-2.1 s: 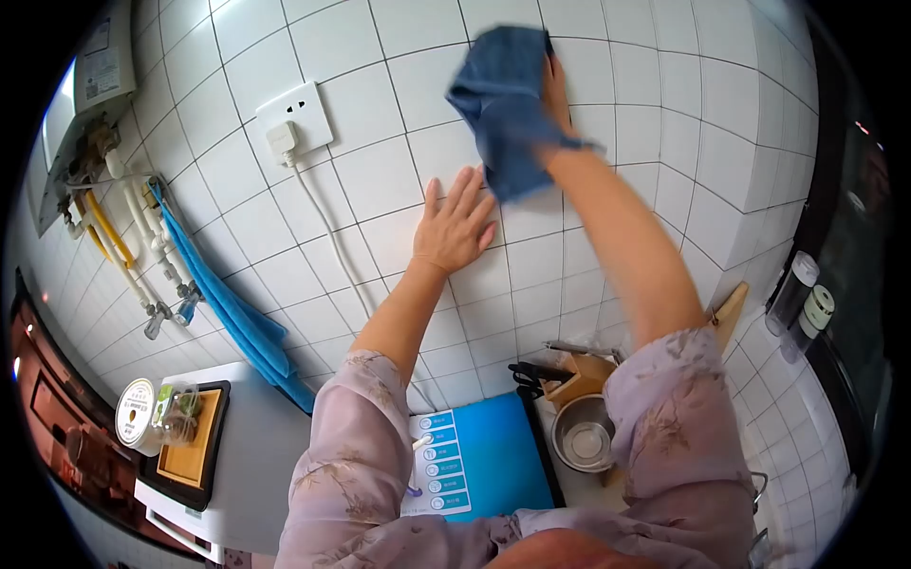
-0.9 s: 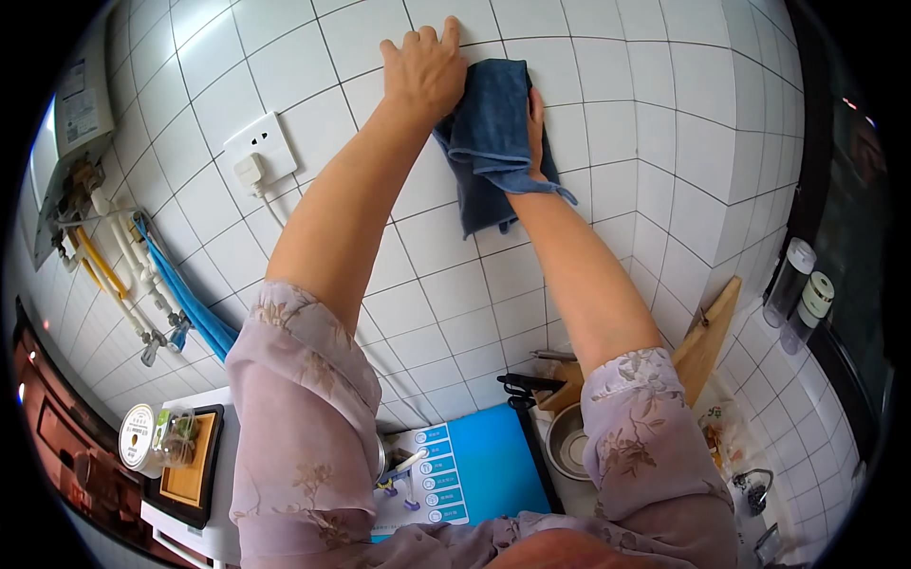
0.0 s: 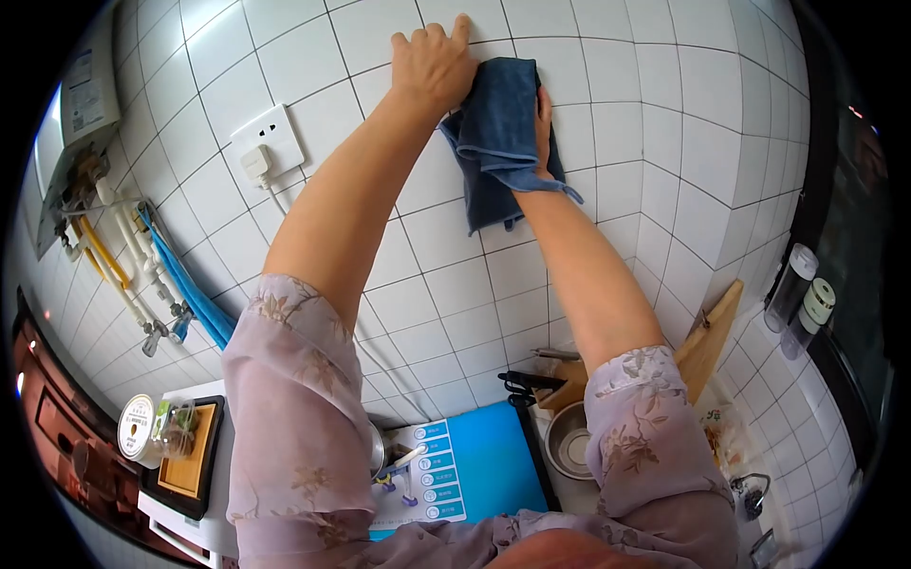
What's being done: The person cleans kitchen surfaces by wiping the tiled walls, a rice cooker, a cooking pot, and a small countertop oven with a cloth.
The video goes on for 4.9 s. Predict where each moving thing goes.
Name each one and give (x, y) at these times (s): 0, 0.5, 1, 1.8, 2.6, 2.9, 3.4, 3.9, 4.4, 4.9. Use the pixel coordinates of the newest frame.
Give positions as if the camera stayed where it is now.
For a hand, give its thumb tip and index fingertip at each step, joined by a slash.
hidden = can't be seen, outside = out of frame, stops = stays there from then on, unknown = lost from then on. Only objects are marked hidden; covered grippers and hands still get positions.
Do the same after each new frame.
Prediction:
dark blue cleaning cloth: (500, 132) (499, 134) (411, 82) (405, 231) (561, 270) (508, 295) (601, 286) (538, 308) (434, 348) (408, 331)
left hand: (471, 58)/(460, 21) (407, 153)/(402, 110) (404, 171)/(406, 148) (440, 353)/(458, 348) (294, 523)/(300, 520) (307, 517)/(312, 515) (344, 517)/(349, 515) (341, 531)/(346, 528) (314, 542)/(318, 540) (309, 538)/(314, 536)
right hand: (468, 117)/(481, 82) (473, 117)/(485, 83) (368, 49)/(375, 16) (399, 221)/(393, 194) (535, 247)/(559, 245) (494, 265)/(511, 267) (604, 257)/(594, 266) (527, 280)/(527, 285) (398, 341)/(413, 325) (380, 331)/(377, 311)

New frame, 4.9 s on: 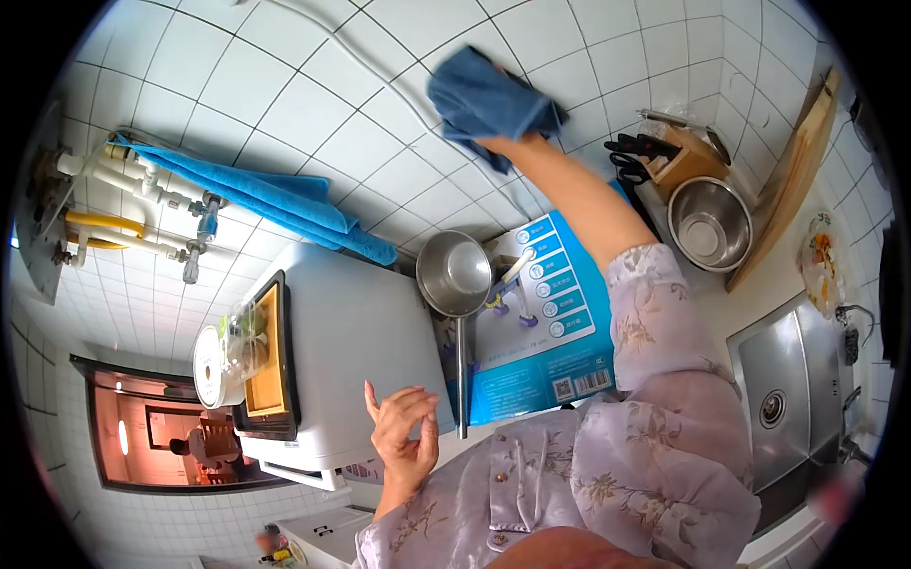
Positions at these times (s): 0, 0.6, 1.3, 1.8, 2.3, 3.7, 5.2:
dark blue cleaning cloth: (488, 100) (453, 68) (510, 112) (577, 178) (549, 175) (457, 64) (631, 61)
left hand: (430, 409)/(435, 404) (432, 417)/(438, 411) (453, 436)/(461, 434) (460, 434)/(466, 429) (458, 439)/(466, 435) (441, 420)/(446, 415) (490, 69)/(502, 37)
right hand: (452, 109)/(441, 87) (416, 80)/(406, 44) (477, 115)/(498, 83) (568, 151)/(559, 158) (515, 189)/(527, 169) (414, 74)/(416, 31) (595, 25)/(605, 31)

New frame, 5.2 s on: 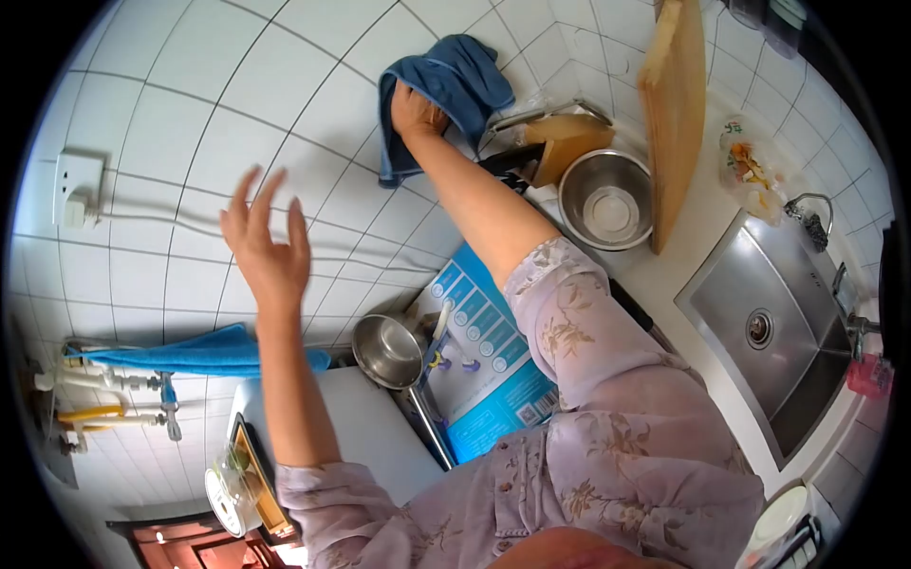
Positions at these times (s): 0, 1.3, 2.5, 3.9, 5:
dark blue cleaning cloth: (453, 85) outside (292, 61) (381, 203) (455, 198)
left hand: (292, 204)/(284, 172) (270, 145)/(248, 114) (302, 180)/(297, 143) (462, 418)/(463, 407) (457, 457)/(459, 451)
right hand: (399, 70)/(417, 66) outside (211, 51)/(213, 24) (353, 201)/(337, 198) (419, 180)/(426, 178)

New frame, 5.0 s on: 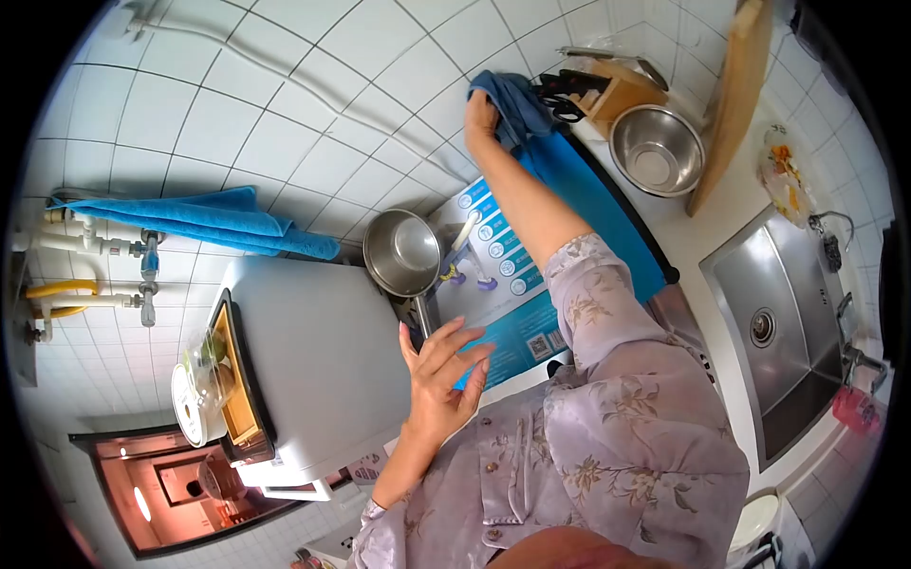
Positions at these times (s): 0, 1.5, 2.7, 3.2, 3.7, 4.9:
dark blue cleaning cloth: (512, 107) (731, 453) (700, 483) (735, 485) (700, 486) (750, 497)
left hand: (484, 360)/(489, 351) (705, 444)/(710, 412) (720, 468)/(727, 461) (680, 516)/(699, 517) (714, 480)/(713, 468) (693, 460)/(697, 448)
right hand: (483, 77)/(485, 83) (758, 463)/(755, 425) (685, 488)/(713, 458) (709, 466)/(737, 447) (716, 486)/(739, 454) (769, 507)/(775, 495)

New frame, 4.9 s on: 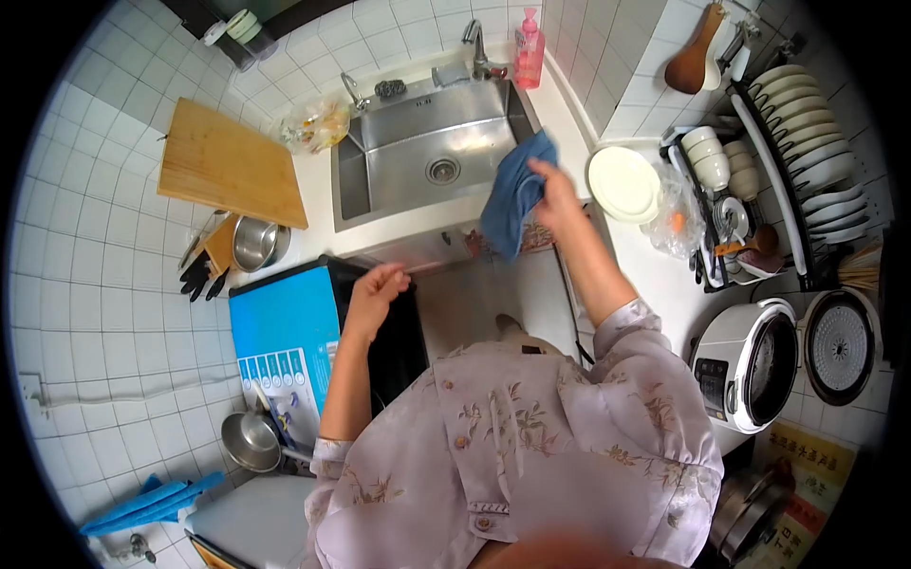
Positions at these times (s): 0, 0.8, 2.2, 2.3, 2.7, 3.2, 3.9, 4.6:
dark blue cleaning cloth: (515, 192) (601, 19) hidden hidden outside outside hidden hidden
left hand: (399, 273)/(404, 266) (442, 259)/(446, 255) (443, 225)/(446, 223) (444, 218)/(448, 217) (431, 230)/(436, 225) (428, 239)/(432, 234) (432, 225)/(436, 223) (441, 226)/(444, 224)
right hand: (529, 162)/(524, 157) (603, 32)/(607, 28) unknown

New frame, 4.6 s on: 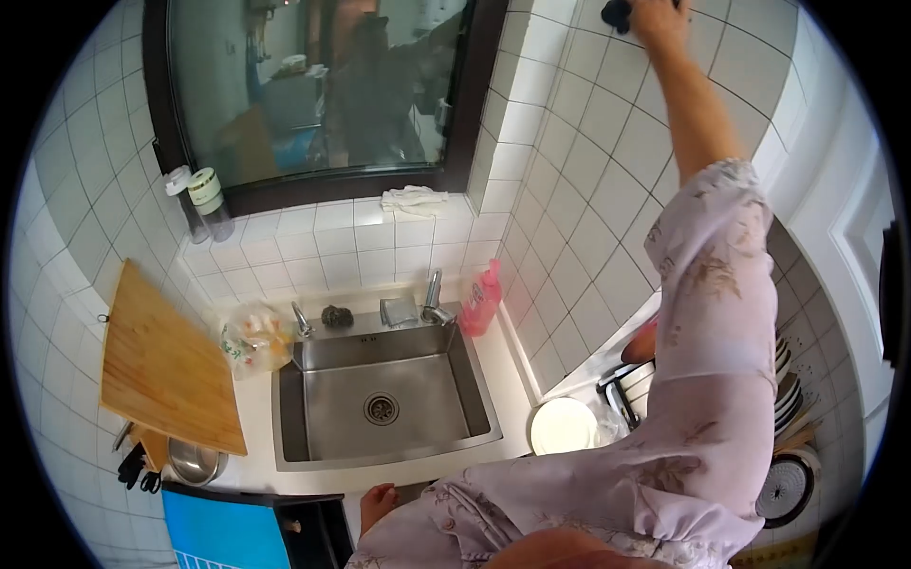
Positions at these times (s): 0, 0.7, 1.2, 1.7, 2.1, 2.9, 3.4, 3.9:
dark blue cleaning cloth: (619, 14) (683, 149) (582, 299) (528, 300) (511, 286) (586, 311) (572, 325) (529, 351)
left hand: (390, 490)/(392, 485) (383, 504)/(386, 498) (365, 520)/(367, 513) (367, 529)/(368, 524) (391, 516)/(391, 511) (368, 530)/(370, 523) (353, 546)/(354, 539) (349, 545)/(348, 538)
right hand: (634, 15)/outside (688, 176)/(678, 150) (587, 318)/(579, 304) (530, 310)/(529, 304) (511, 295)/(511, 291) (596, 327)/(585, 315) (580, 341)/(571, 327) (532, 354)/(528, 354)

